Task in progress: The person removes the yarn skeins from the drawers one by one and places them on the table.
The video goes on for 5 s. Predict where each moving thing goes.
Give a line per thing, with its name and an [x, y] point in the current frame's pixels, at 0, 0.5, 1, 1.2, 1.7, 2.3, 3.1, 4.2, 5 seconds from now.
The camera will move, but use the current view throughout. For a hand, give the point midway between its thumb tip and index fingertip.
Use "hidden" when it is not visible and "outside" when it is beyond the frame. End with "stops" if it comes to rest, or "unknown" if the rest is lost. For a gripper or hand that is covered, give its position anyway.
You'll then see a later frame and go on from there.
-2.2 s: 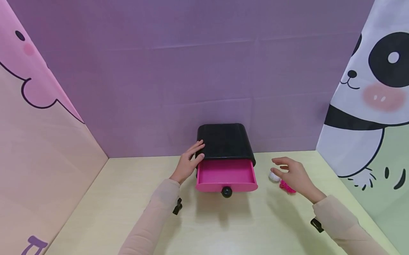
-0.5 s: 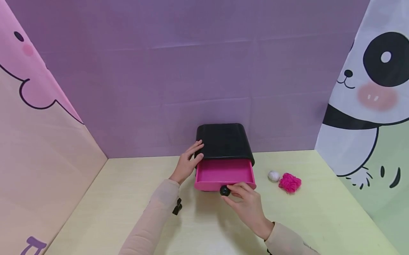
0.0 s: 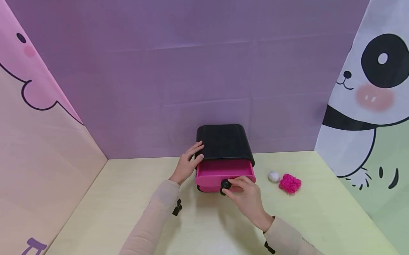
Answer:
pink drawer with black knob: [226, 175] [225, 172] [225, 166] stops
pink drawer with black knob: hidden [223, 178] [223, 178] [223, 178] [223, 178] [223, 178] [223, 178] [224, 181] [226, 188]
right hand: [219, 184] [218, 176] [218, 169] [218, 168] [219, 168] [220, 169] [222, 180] [218, 183] [219, 198]

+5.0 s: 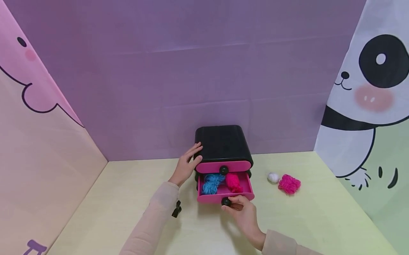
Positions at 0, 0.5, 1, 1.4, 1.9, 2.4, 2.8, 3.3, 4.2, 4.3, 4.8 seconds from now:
right hand: [219, 200] [219, 205] [219, 206] [221, 208] [229, 198] [228, 180] [225, 179] [221, 180] [223, 180] [224, 180] [230, 183]

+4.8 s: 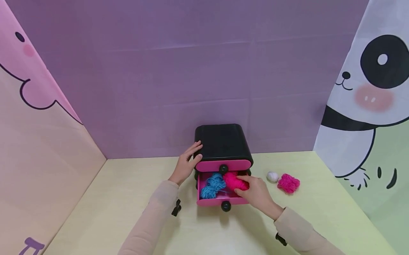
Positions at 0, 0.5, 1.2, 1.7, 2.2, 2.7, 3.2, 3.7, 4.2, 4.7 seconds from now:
long hot pink yarn skein: [236, 182] [240, 184] [245, 185] [256, 181] [271, 176] [278, 177] [274, 184] [272, 185] [268, 187] [265, 188]
right hand: [230, 182] [235, 185] [239, 186] [250, 183] [265, 177] [271, 177] [268, 185] [267, 187] [263, 187] [260, 188]

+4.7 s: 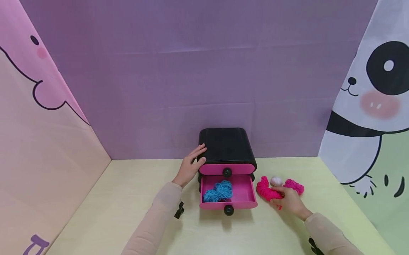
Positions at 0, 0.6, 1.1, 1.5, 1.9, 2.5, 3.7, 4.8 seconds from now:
right hand: [263, 193] [263, 193] [265, 191] [264, 190] [264, 191] [266, 184] [236, 187] [215, 187]

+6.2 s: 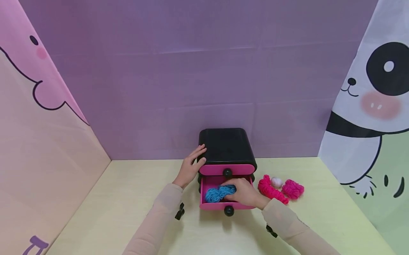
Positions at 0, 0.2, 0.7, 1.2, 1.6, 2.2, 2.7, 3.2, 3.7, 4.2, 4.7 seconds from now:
blue yarn skein: [220, 193] [223, 192] [228, 190] [235, 189] [242, 188] [256, 187] [272, 182] [292, 175] [303, 174] [306, 177] [307, 183]
right hand: [216, 190] [219, 189] [226, 188] [232, 187] [239, 186] [253, 185] [269, 180] [289, 175] [298, 174] [303, 178] [305, 184]

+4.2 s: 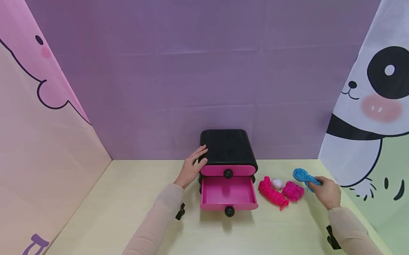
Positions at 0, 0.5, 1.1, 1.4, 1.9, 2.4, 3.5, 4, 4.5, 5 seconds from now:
blue yarn skein: [307, 178] [307, 184] [309, 186] [309, 185] [309, 191] stops
right hand: [303, 180] [305, 185] [305, 187] [306, 187] [305, 178] [280, 171] [225, 211] [223, 208] [222, 206] [222, 200]

